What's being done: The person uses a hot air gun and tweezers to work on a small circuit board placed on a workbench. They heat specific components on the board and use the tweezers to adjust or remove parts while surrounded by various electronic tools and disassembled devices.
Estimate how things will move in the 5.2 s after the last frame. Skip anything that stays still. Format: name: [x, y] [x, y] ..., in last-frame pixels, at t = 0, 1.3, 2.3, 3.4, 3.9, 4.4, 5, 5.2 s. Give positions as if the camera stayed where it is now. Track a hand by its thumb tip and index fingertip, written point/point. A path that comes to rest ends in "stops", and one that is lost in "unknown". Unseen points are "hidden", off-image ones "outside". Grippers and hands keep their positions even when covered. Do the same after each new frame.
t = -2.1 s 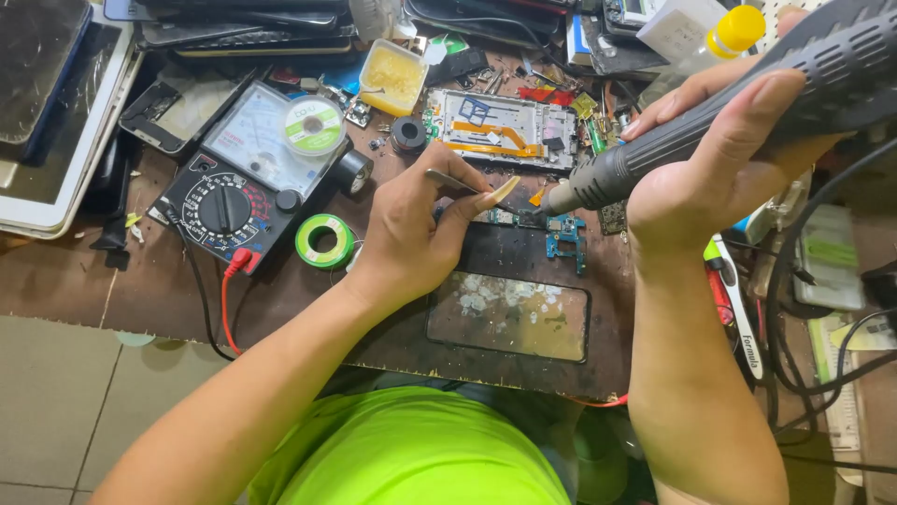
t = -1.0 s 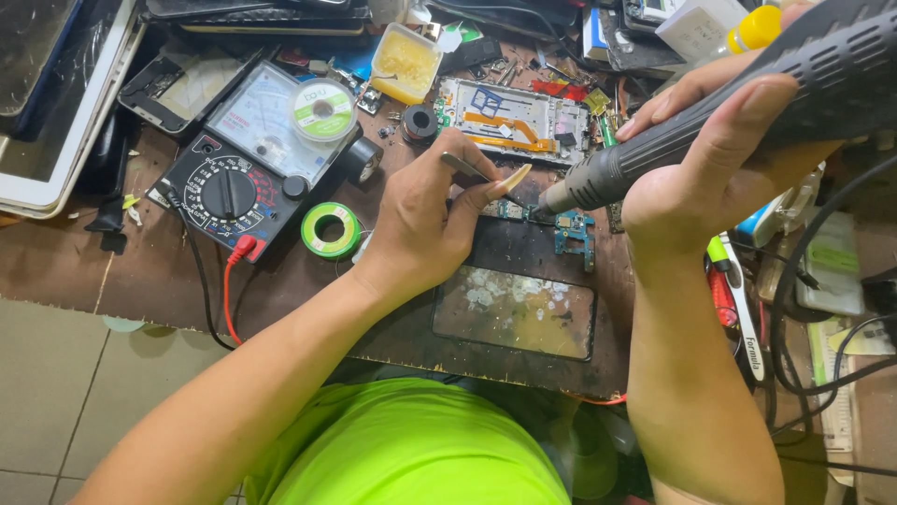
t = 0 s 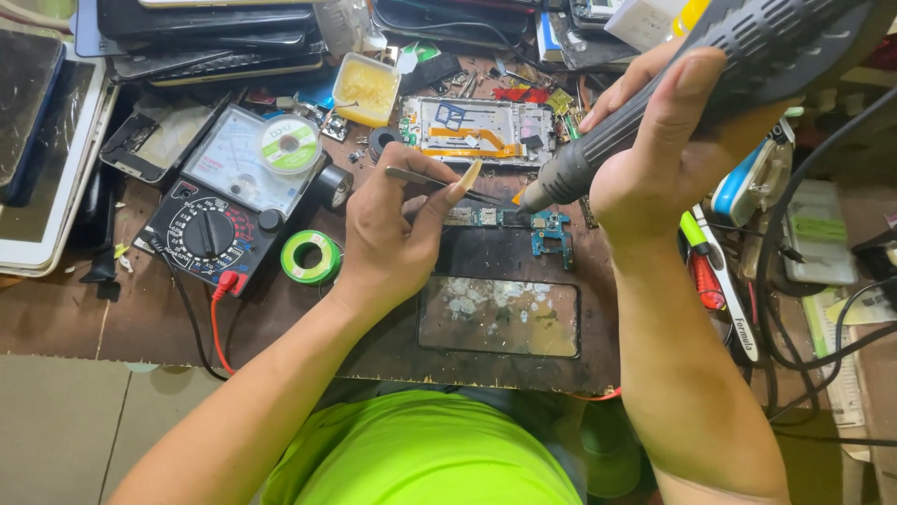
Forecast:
black hot air gun: [642, 112] [648, 115] [646, 114] [648, 111] [679, 85] [726, 74] stops
left hand: [457, 186]/[443, 177] [466, 193]/[453, 188] [467, 193]/[451, 187] [468, 193]/[451, 188] [458, 192]/[449, 182] [463, 196]/[457, 183] stops
right hand: [696, 61]/[704, 56] [698, 66]/[736, 34] [687, 71]/[700, 51] [688, 71]/[708, 50] [701, 74]/[707, 14] [761, 49]/[738, 10] [762, 39]/[738, 28] [759, 45]/[729, 37]

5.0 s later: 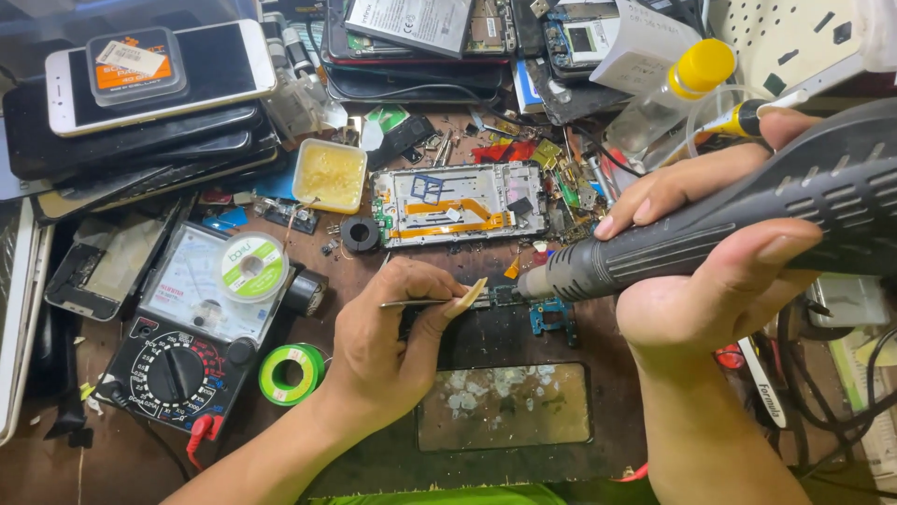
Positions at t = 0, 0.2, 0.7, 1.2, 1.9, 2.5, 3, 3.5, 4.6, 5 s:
black hot air gun: [736, 217] [734, 227] [726, 227] [727, 233] [748, 231] [724, 234] [717, 237] [719, 232] [707, 238] [715, 231]
right hand: [793, 227]/[750, 144] [790, 240]/[741, 157] [777, 248]/[728, 164] [782, 253]/[721, 169] [798, 252]/[727, 174] [772, 259]/[730, 171] [764, 264]/[705, 183] [757, 253]/[708, 177] [743, 263]/[652, 221] [752, 254]/[700, 186]

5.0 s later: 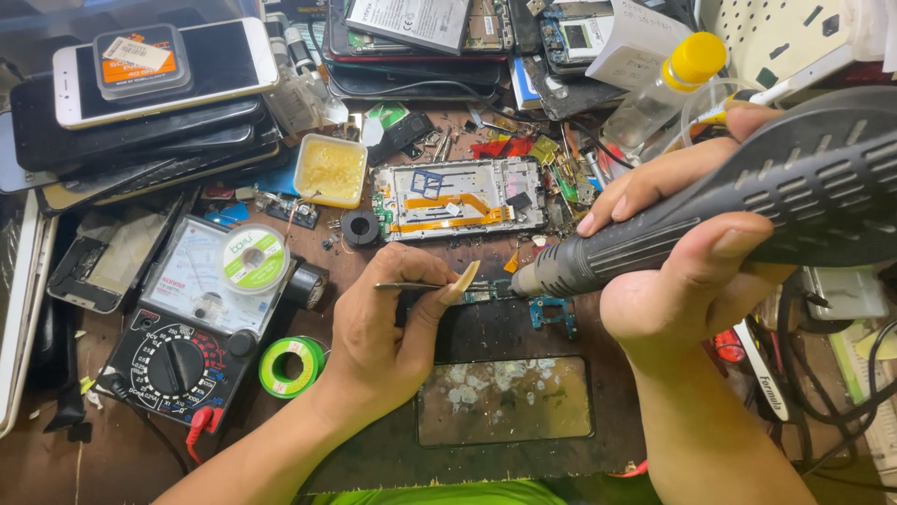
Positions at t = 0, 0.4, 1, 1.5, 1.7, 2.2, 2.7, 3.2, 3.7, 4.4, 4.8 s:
right hand: [743, 222]/[693, 167] [746, 221]/[707, 162] [751, 218]/[700, 166] [734, 229]/[667, 184] [749, 236]/[705, 163] [760, 227]/[719, 152] [732, 223]/[645, 210] [733, 232]/[663, 186] [763, 214]/[701, 157] [727, 230]/[635, 211] [743, 226]/[665, 193]

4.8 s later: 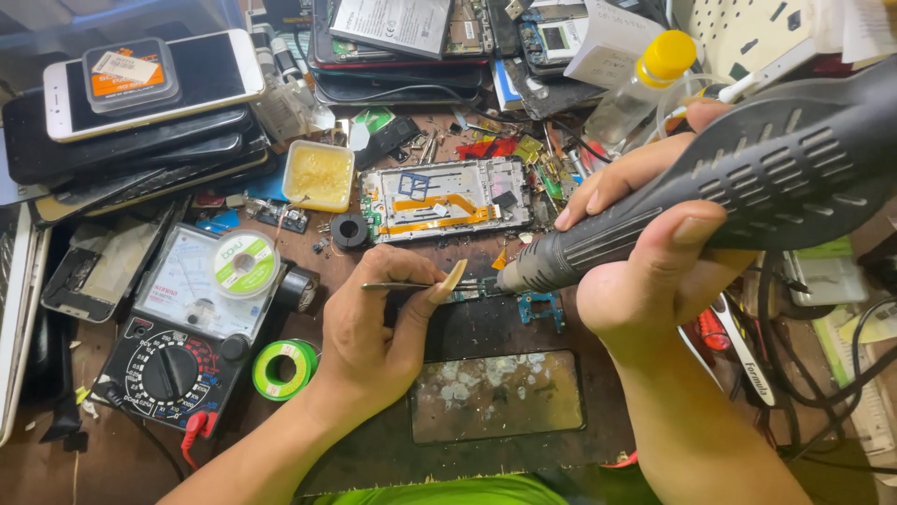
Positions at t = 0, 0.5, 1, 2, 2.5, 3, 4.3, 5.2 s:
black hot air gun: [673, 194] [699, 183] [704, 188] [700, 180] [685, 178] [691, 179] [681, 179] [678, 175]
right hand: [695, 209]/[634, 184] [691, 214]/[677, 117] [684, 208]/[636, 167] [684, 207]/[656, 129] [689, 208]/[690, 106] [695, 210]/[697, 115] [698, 209]/[689, 119] [692, 203]/[701, 103]

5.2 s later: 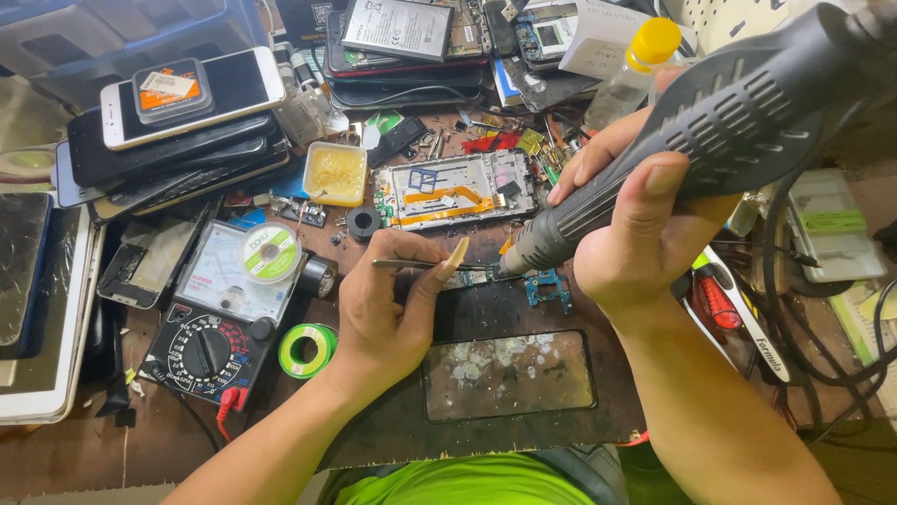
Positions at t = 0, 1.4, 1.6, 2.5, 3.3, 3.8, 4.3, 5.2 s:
right hand: [664, 162]/[676, 78] [669, 160]/[681, 78] [657, 167]/[663, 82] [683, 161]/[659, 102] [660, 158]/[670, 77] [675, 158]/[674, 81] [676, 155]/[680, 75] [670, 156]/[673, 77]

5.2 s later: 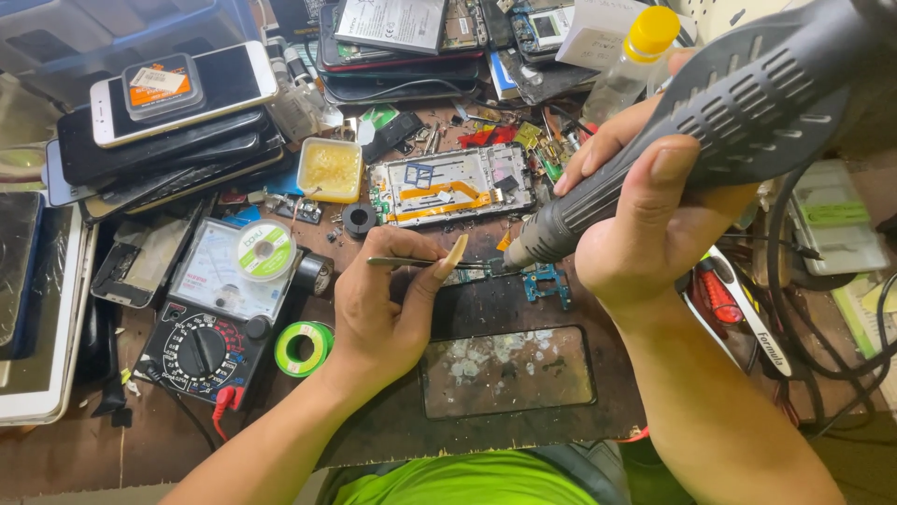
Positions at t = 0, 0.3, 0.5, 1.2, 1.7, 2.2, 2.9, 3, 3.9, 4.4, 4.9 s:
black hot air gun: [662, 126] [663, 124] [661, 122] [656, 124] [659, 123] [659, 120] [651, 123] [658, 121] [646, 138] [635, 140] [637, 140]
right hand: [671, 148]/[673, 67] [668, 145]/[679, 64] [672, 141]/[682, 62] [666, 146]/[682, 62] [669, 145]/[680, 65] [670, 141]/[678, 64] [653, 145]/[665, 67] [667, 140]/[687, 70] [667, 141]/[686, 72] [652, 140]/[672, 72] [658, 145]/[676, 70]

